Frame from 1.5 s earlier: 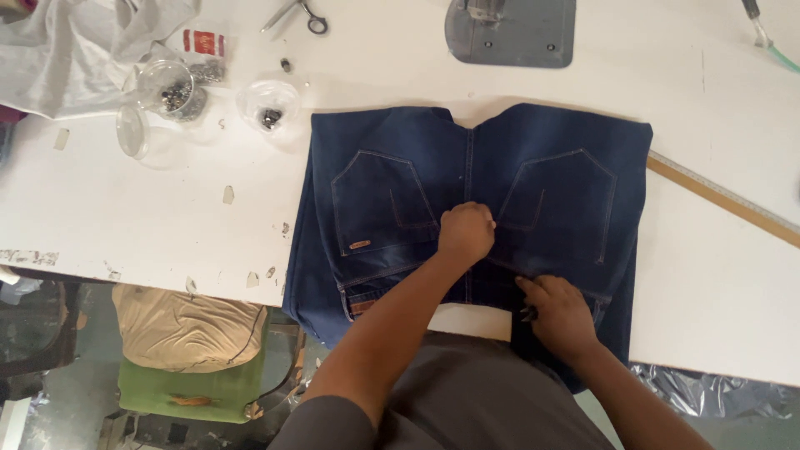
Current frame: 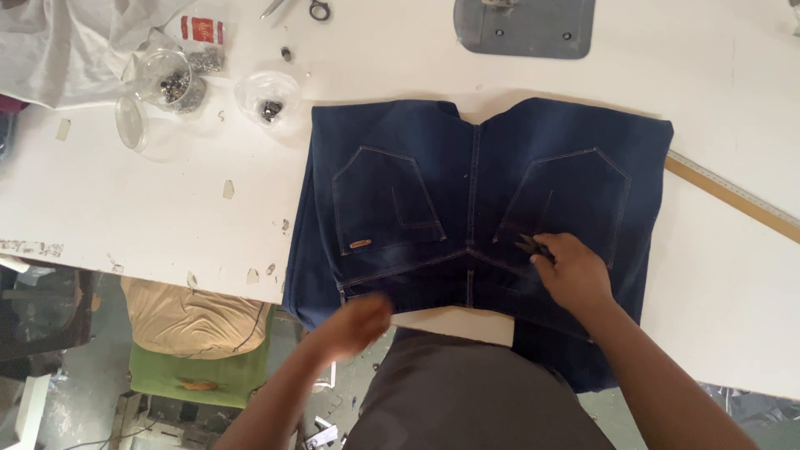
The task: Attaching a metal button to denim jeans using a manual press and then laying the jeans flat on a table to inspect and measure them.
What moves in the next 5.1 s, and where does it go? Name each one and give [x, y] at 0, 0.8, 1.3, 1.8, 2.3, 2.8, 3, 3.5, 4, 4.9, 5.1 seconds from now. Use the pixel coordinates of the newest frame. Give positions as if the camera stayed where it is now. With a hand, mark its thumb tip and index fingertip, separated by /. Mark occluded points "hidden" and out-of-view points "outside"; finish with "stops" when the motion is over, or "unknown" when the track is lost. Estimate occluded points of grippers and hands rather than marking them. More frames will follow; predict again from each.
small black thread snips: [536, 247] [553, 279] [582, 312] [612, 345] [607, 340] [655, 209] [642, 169] [632, 194] [647, 323] hidden hidden
left hand: [387, 318]/[388, 325] [324, 318]/[326, 314] [351, 332]/[339, 322] [351, 320]/[351, 317] [367, 308]/[367, 300] [352, 203]/[347, 219] [359, 175]/[356, 189] [376, 186]/[356, 204] [364, 301]/[358, 280] [351, 319]/[362, 289] [357, 319]/[362, 287]
right hand: [538, 255]/[536, 236] [548, 289]/[556, 272] [636, 338]/[635, 337] [605, 346]/[607, 323] [600, 334]/[606, 323] [632, 214]/[630, 225] [622, 184]/[623, 194] [606, 198]/[610, 209] [622, 321]/[622, 302] [615, 329]/[599, 307] [613, 328]/[601, 306]

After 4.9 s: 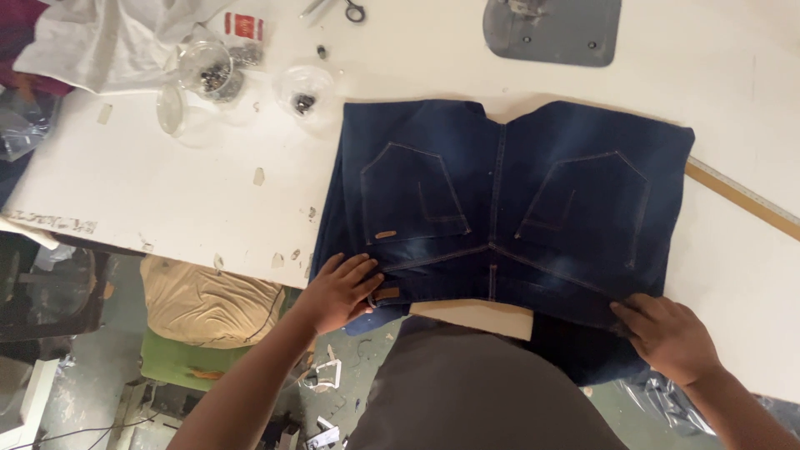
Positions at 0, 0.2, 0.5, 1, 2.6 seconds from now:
dark blue denim jeans: [495, 225] [494, 225] [493, 227] [493, 226] [546, 130]
left hand: [370, 307]/[382, 278] [376, 307]/[383, 276] [378, 304]/[381, 277] [370, 292]/[371, 278] outside
right hand: [630, 328]/[614, 306] [627, 328]/[616, 305] [639, 324]/[618, 305] [643, 296]/[631, 280] unknown

